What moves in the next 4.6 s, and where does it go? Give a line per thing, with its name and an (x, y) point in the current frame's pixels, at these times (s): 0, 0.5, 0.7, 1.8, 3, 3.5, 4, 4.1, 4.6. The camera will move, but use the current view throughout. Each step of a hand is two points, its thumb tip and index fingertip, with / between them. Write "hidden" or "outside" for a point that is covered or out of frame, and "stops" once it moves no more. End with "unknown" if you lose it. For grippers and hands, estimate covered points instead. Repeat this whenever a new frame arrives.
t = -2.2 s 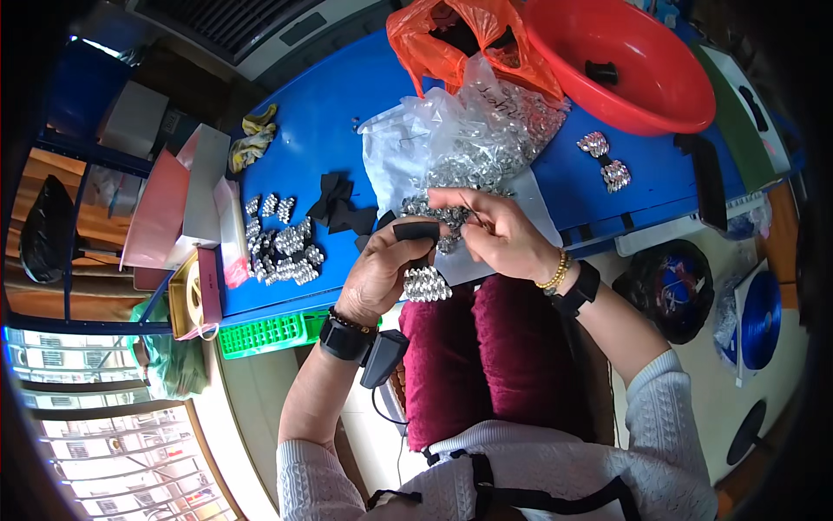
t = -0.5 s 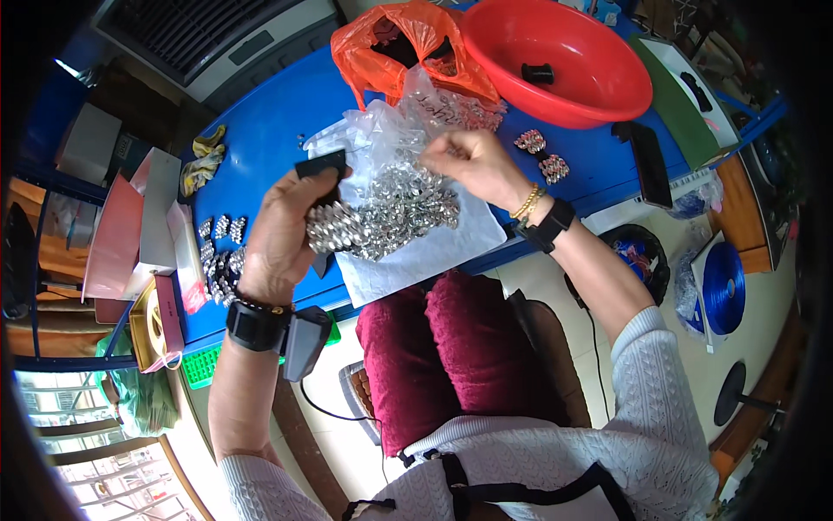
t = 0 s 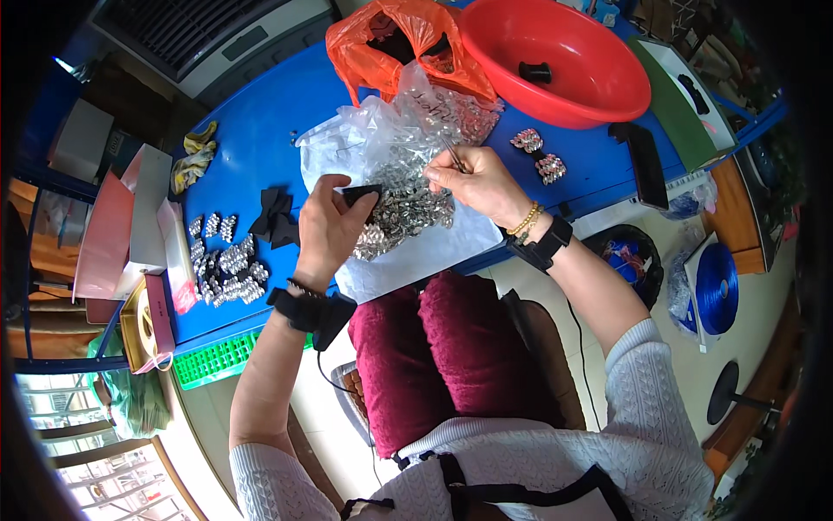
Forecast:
black bow with rhinestones: (366, 219) (376, 203) (376, 203) (413, 217) (372, 357) (366, 375) (378, 375) stops
small thread snips: (458, 162) (456, 170) (477, 149) (533, 134) (594, 257) (566, 265) (437, 330) stops
left hand: (377, 201)/(356, 195) (435, 208)/(428, 209) (432, 220)/(428, 220) (403, 220)/(394, 213) (378, 337)/(383, 324) (371, 350)/(386, 333) (386, 349)/(401, 346) stops
right hand: (427, 171)/(431, 179) (425, 174)/(423, 183) (443, 158)/(440, 167) (500, 127)/(492, 133) (601, 214)/(591, 222) (579, 209)/(577, 227) (412, 331)/(413, 329) (410, 340)/(413, 338) (411, 344)/(415, 341)

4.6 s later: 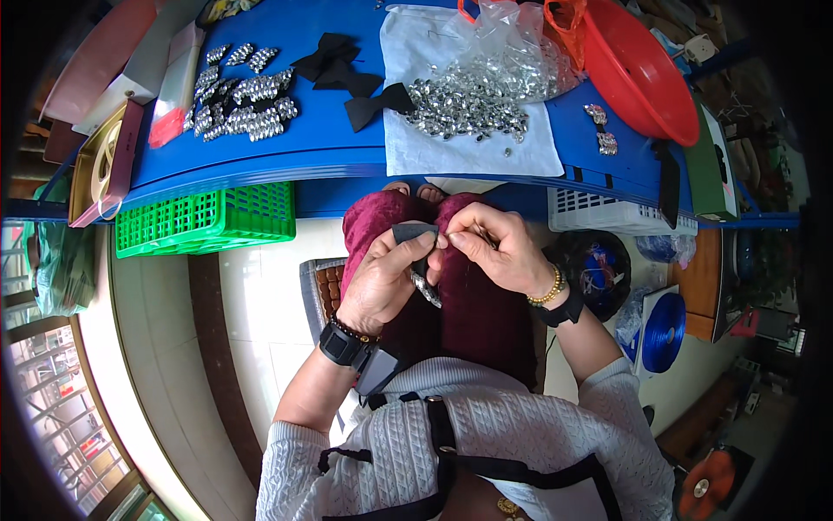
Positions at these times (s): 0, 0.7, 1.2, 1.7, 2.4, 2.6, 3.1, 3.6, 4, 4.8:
black bow with rhinestones: (419, 258) (419, 261) (418, 260) (423, 260) (411, 220) (400, 217) (460, 248) (468, 255) stops
small thread snips: (484, 236) (484, 239) (481, 242) (479, 244) (616, 201) (677, 217) (617, 215) (556, 183) (537, 200) (530, 198)
left hand: (425, 236)/(443, 240) (428, 243)/(444, 247) (428, 240)/(442, 246) (436, 242)/(447, 248) (436, 202)/(442, 204) (424, 200)/(429, 203) (477, 228)/(473, 214) (504, 147)/(503, 146) (486, 156)/(500, 167) (484, 166)/(496, 174)
right hand: (454, 237)/(454, 237) (453, 239)/(453, 240) (451, 243)/(450, 240) (450, 240)/(450, 238) (588, 179)/(580, 179) (669, 188)/(662, 189) (598, 203)/(595, 204) (535, 166)/(534, 173) (515, 185)/(515, 192) (510, 186)/(508, 190)

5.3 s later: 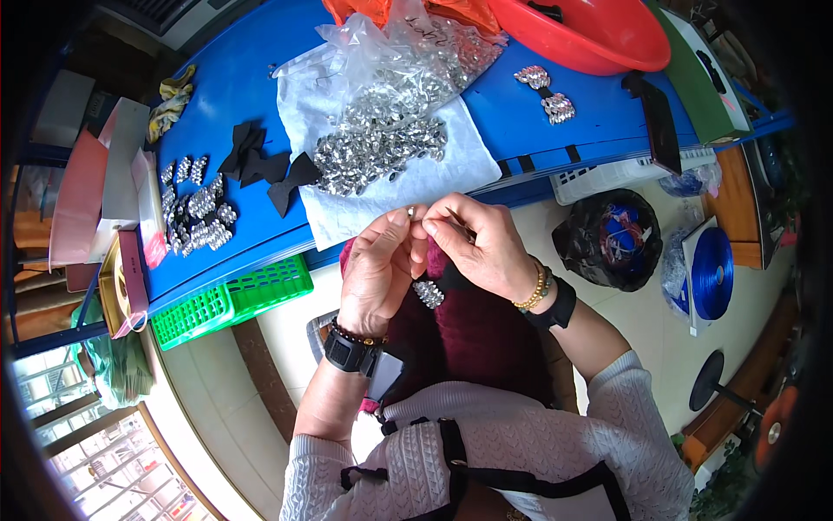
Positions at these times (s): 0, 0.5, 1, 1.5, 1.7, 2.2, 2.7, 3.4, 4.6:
small thread snips: (461, 227) (459, 226) (455, 232) (451, 232) (448, 239) (458, 226) (465, 222) (459, 231) (455, 241)
silver rhinestone: (413, 211) (415, 213) (421, 217) (423, 218) (430, 217) (428, 212) (431, 209) (428, 222) hidden
silver rhinestone: hidden hidden hidden hidden hidden hidden (407, 192) (418, 207) (425, 218)
left hand: (398, 214)/(423, 211) (398, 213)/(424, 213) (407, 218)/(425, 223) (415, 224)/(425, 224) (418, 225)/(425, 226) (392, 183)/(391, 178) (393, 186)/(400, 193) (403, 211)/(415, 198) (415, 222)/(384, 176)
right hand: (431, 224)/(434, 226) (429, 223)/(436, 224) (432, 224)/(440, 225) (434, 225)/(439, 222) (435, 228)/(434, 216) (442, 218)/(436, 203) (441, 216)/(436, 205) (442, 227)/(434, 216) (441, 232)/(436, 213)

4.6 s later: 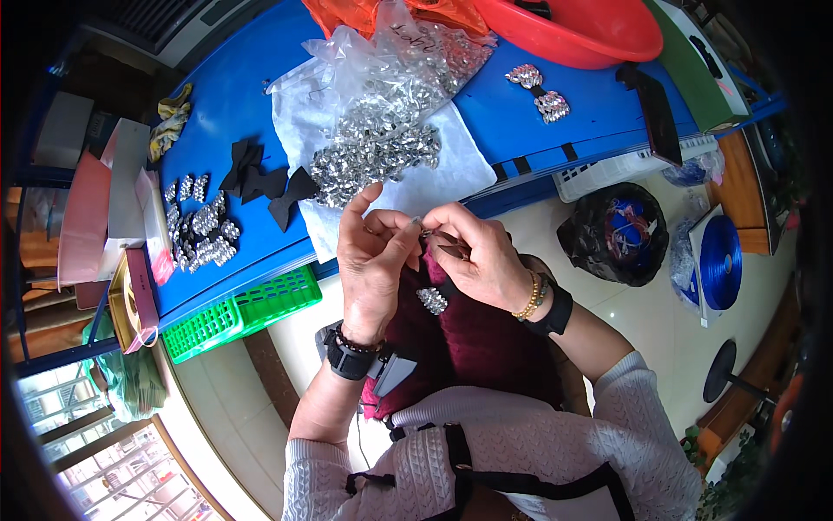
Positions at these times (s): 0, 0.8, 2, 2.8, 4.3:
small thread snips: (453, 247) (485, 235) (452, 248) (453, 253) (452, 255)
left hand: (412, 230)/(379, 186) (398, 237)/(388, 203) (394, 230)/(409, 235) (400, 239)/(400, 221) (393, 236)/(403, 221)
right hand: (439, 239)/(432, 221) (448, 225)/(451, 223) (431, 242)/(427, 236) stops

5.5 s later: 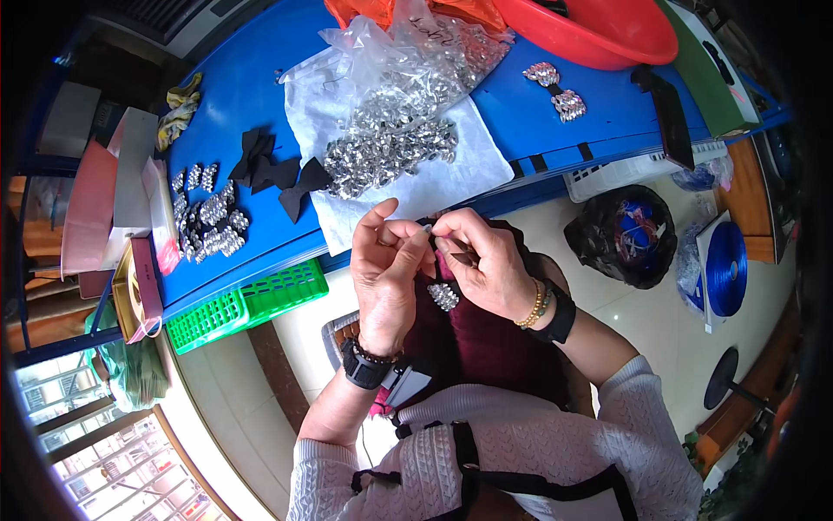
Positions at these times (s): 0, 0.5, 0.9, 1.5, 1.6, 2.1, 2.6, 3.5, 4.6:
small thread snips: (463, 253) (469, 249) (490, 250) (485, 238) (484, 238) (476, 243) (469, 245) (466, 247) (488, 249)
left hand: (417, 235)/(396, 200) (442, 255)/(412, 207) (397, 203)/(402, 188) (408, 176)/(407, 171) (408, 174)/(407, 172) (409, 226)/(417, 217) (408, 229)/(412, 208) (416, 236)/(399, 206) (371, 189)/(368, 181)
right hand: (443, 243)/(441, 230) (444, 239)/(447, 230) (456, 234)/(457, 238) (454, 225)/(456, 226) (452, 225)/(454, 227) (445, 235)/(447, 236) (444, 236)/(446, 237) (441, 236)/(446, 236) (454, 236)/(458, 238)

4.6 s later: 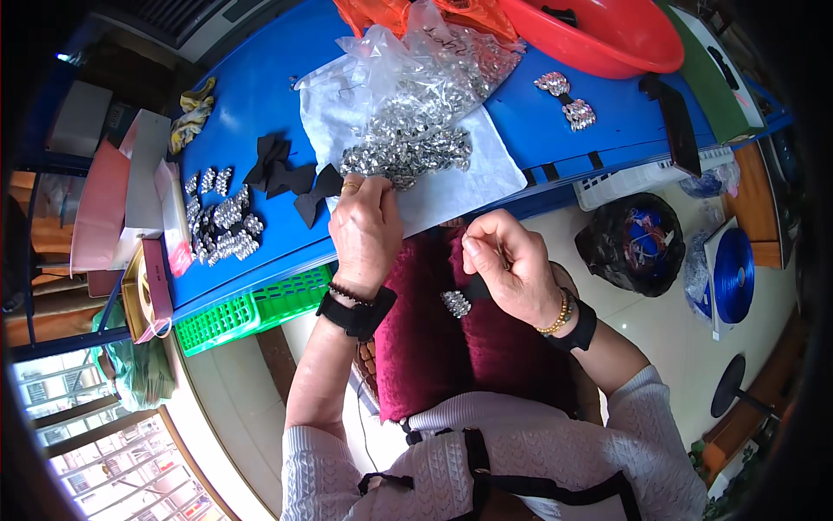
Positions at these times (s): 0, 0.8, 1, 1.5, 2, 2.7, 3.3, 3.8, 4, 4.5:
small thread snips: (502, 255) (496, 247) (491, 245) (485, 250) (477, 250) (504, 248) (502, 252) (495, 247) (494, 246) (483, 250)
silver rhinestone: hidden (399, 195) (426, 222) (441, 230) (446, 233) hidden hidden hidden hidden hidden
left hand: (387, 195)/(384, 188) (390, 200)/(391, 195) (412, 216)/(424, 225) (424, 221)/(439, 238) (435, 235)/(442, 235) (444, 250)/(442, 236) (398, 186)/(396, 185) (401, 198)/(400, 195) (414, 212)/(413, 209) (423, 224)/(436, 215)
right hand: (470, 242)/(474, 244) (463, 238)/(467, 240) (457, 236)/(460, 235) (457, 240)/(460, 239) (457, 242)/(463, 239) (466, 239)/(475, 235) (462, 242)/(471, 246) (460, 242)/(469, 243) (462, 237)/(467, 237) (456, 241)/(456, 236)

